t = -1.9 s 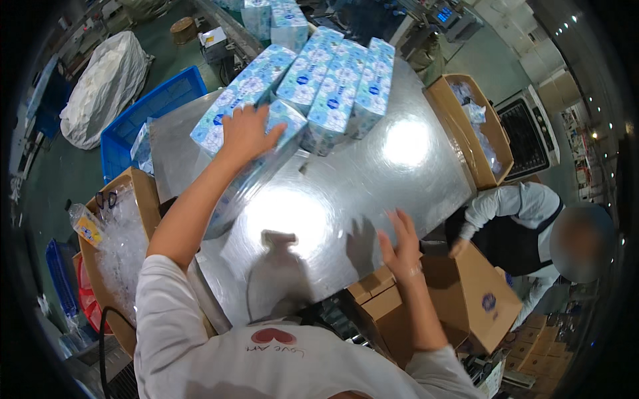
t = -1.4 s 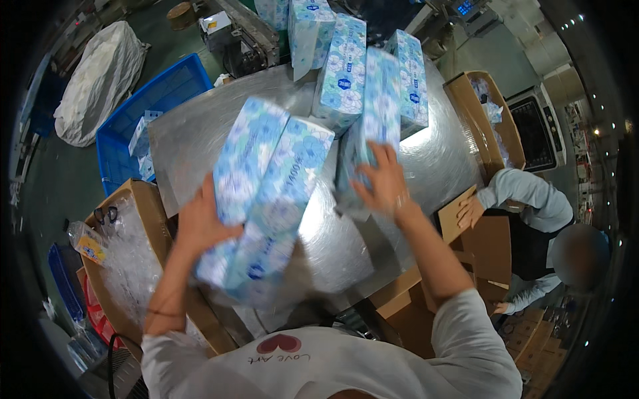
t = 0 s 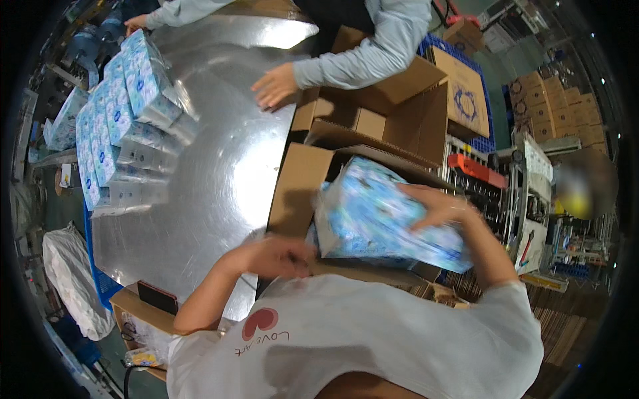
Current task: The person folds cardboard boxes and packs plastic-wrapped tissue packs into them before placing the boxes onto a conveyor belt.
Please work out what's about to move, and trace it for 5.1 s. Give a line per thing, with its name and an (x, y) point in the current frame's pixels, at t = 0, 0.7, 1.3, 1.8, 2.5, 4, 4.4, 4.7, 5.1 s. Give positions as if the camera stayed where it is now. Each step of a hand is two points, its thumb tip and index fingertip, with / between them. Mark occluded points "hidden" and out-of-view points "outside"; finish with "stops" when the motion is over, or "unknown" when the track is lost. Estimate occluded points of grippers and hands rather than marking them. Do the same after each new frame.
blue floral tissue pack: (341, 229) (356, 234) hidden hidden hidden (361, 233) (361, 233) (361, 233) hidden
blue floral tissue pack: (397, 209) (375, 187) stops
blue floral tissue pack: hidden hidden (124, 158) (124, 158) (124, 158) (124, 158) (124, 158) (133, 171) (148, 172)
left hand: (307, 268)/(312, 250) (339, 265)/(336, 255) (214, 320)/(216, 326) (202, 331)/(208, 331) (180, 298)/(176, 292) (170, 348)/(173, 345) (345, 219)/(334, 197) (137, 124)/(121, 126) (109, 163)/(95, 146)
right hand: (411, 227)/(399, 179) (364, 225)/(371, 196) (351, 202)/(350, 201) (345, 207)/(346, 200) (376, 199)/(373, 190) (370, 229)/(366, 216) (394, 183)/(393, 166) (350, 219)/(348, 202) (278, 227)/(275, 207)

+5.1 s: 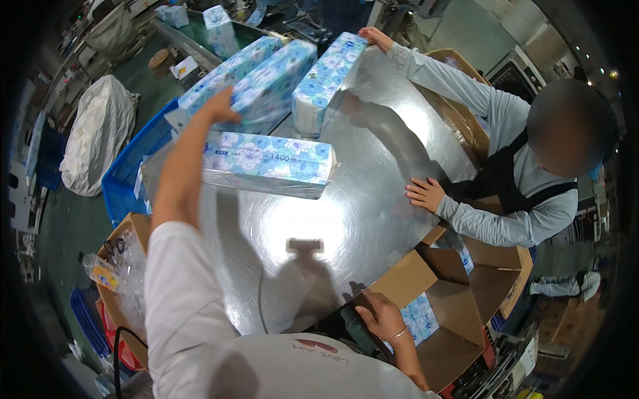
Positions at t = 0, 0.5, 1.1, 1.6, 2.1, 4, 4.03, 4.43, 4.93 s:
brown cardboard box with blue print: (429, 319) (429, 319) (429, 319) (429, 319) (429, 319) (398, 331) (396, 333) (420, 357) (469, 372)
blue floral tissue pack: (266, 164) (331, 278) (332, 271) (351, 234) (525, 300) (417, 341) (417, 341) hidden hidden
blue floral tissue pack: (273, 83) (300, 243) (299, 241) (304, 228) (365, 216) hidden hidden hidden hidden
blue floral tissue pack: (228, 76) (228, 76) (243, 145) (259, 249) (196, 234) hidden hidden hidden hidden
left hand: (238, 121)/(235, 90) (270, 286)/(269, 250) (235, 160)/(227, 130) (254, 199)/(274, 200) (278, 270)/(286, 254) (361, 301)/(379, 271) (362, 298)/(377, 266) (366, 314)/(362, 291) (450, 330)/(451, 312)
right hand: (359, 310)/(365, 293) (341, 286)/(357, 278) (344, 277)/(350, 274) (360, 218)/(348, 215) (467, 330)/(485, 255) (434, 320)/(450, 324) (413, 322)/(436, 328) (432, 329)/(441, 332) (457, 348)/(466, 348)

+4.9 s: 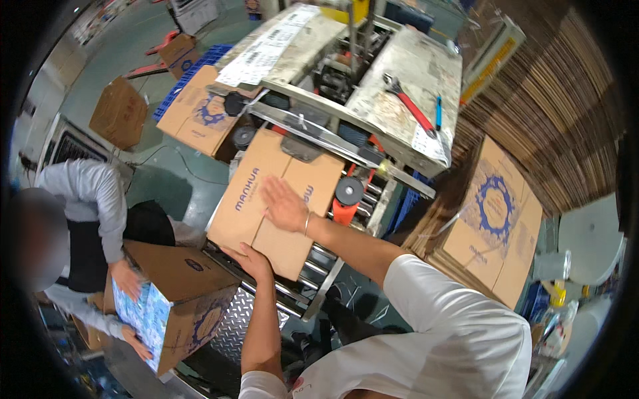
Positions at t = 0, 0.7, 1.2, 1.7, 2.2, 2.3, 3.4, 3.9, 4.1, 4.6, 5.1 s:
brown cardboard box with blue print: (277, 202) (314, 184) (314, 184) hidden hidden hidden hidden hidden hidden hidden hidden
brown cardboard box with blue print: (494, 219) (497, 218) (503, 284) outside outside outside (221, 394) (225, 366) (230, 392) outside (220, 391)
left hand: (240, 245)/(223, 249) (300, 243)/(301, 241) (349, 338)/(333, 317) (191, 398)/(177, 379) outside outside (216, 367)/(212, 364) (258, 347)/(219, 324) (238, 358)/(191, 354) (187, 385)/(177, 385) (194, 376)/(197, 359)
right hand: (264, 212)/(264, 189) (442, 246)/(441, 231) (461, 330)/(459, 321) (584, 311)/(592, 287) (198, 311)/(200, 276) (163, 340)/(160, 311) (248, 357)/(250, 344) (158, 309)/(151, 285) (223, 361)/(201, 350) (261, 345)/(250, 335) (247, 341)/(238, 333)

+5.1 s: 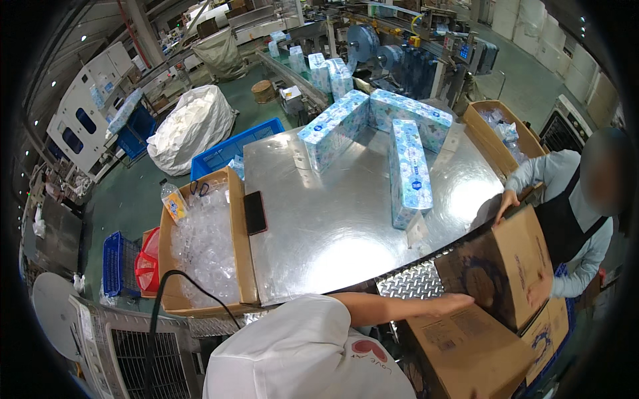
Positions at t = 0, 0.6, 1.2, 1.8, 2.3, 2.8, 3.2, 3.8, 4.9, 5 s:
brown cardboard box with blue print: (469, 354) (444, 336) (426, 313) (395, 303) stops
blue floral tissue pack: (410, 172) (410, 172) (410, 172) (408, 160) (394, 201) (391, 200) (396, 201) (444, 290) (403, 313) (402, 306)
blue floral tissue pack: (334, 130) (334, 130) (334, 130) (355, 154) (352, 179) (359, 192) (361, 199) (401, 273) (381, 316) (380, 309)
blue floral tissue pack: hidden hidden (351, 93) (351, 93) (348, 102) (329, 159) (332, 176) (376, 257) (359, 316) (360, 311)
left hand: (470, 302)/(466, 300) (424, 293)/(432, 269) (404, 221)/(405, 211) (350, 168)/(343, 135) (358, 136)/(342, 114) (329, 175)/(326, 177) (317, 194)/(323, 200) (327, 284)/(344, 284) (394, 285)/(398, 275) (388, 282)/(396, 270)
right hand: (469, 390)/(475, 384) (462, 387)/(466, 383) (446, 362)/(456, 361) (409, 202)/(428, 181) (382, 228)/(414, 210) (396, 185)/(395, 192) (401, 187)/(394, 189) (435, 333)/(468, 290) (386, 333)/(398, 336) (385, 332)/(394, 333)

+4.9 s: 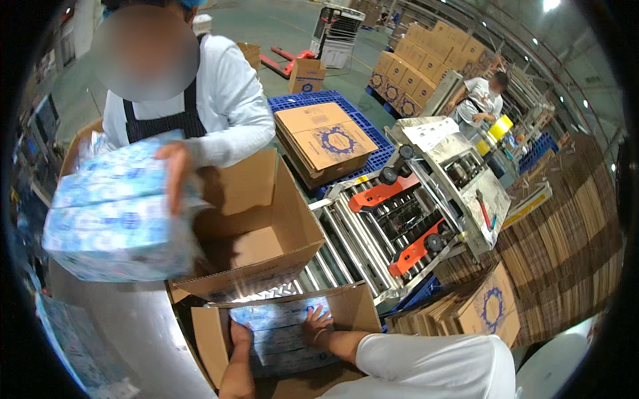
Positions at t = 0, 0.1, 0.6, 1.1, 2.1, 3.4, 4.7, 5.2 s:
blue floral tissue pack: (283, 315) (274, 318) (256, 338) (256, 338) (256, 338) hidden hidden hidden
blue floral tissue pack: (287, 337) (278, 339) (270, 358) (270, 358) (270, 358) hidden hidden hidden
blue floral tissue pack: (290, 361) (283, 361) (278, 381) (278, 381) (278, 381) hidden hidden hidden
blue floral tissue pack: hidden hidden hidden hidden (110, 397) (250, 390) outside outside
left hand: (248, 324)/(236, 318) (245, 332)/(231, 322) outside outside unknown
right hand: (305, 322)/(308, 309) (303, 324)/(304, 314) (244, 375)/(245, 366) (111, 381)/(101, 370) (121, 370)/(101, 335) (251, 384)/(238, 366) outside (73, 346)/(56, 321)

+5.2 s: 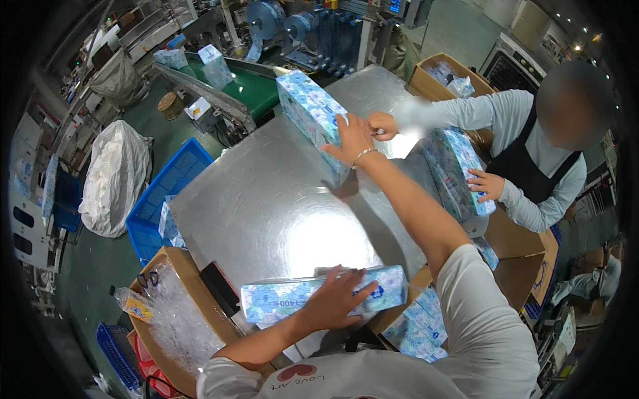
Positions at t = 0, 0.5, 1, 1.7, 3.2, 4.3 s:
brown cardboard box with blue print: (424, 319) (424, 319) (424, 319) (424, 319) (424, 319) (453, 327)
blue floral tissue pack: (323, 296) (322, 282) (327, 299) (326, 294) (420, 334) (433, 341)
blue floral tissue pack: (315, 120) (312, 240) (312, 252) (305, 252) (450, 308) (455, 314)
left hand: (361, 317)/(375, 283) (360, 298)/(381, 283) (238, 277)/(255, 271) (237, 280)/(258, 276) (415, 296)/(412, 274) (408, 347)/(420, 334)
right hand: (332, 148)/(343, 121) (387, 248)/(383, 212) (370, 240)/(369, 219) (364, 246)/(371, 228) (458, 331)/(461, 328) (454, 324)/(462, 321)

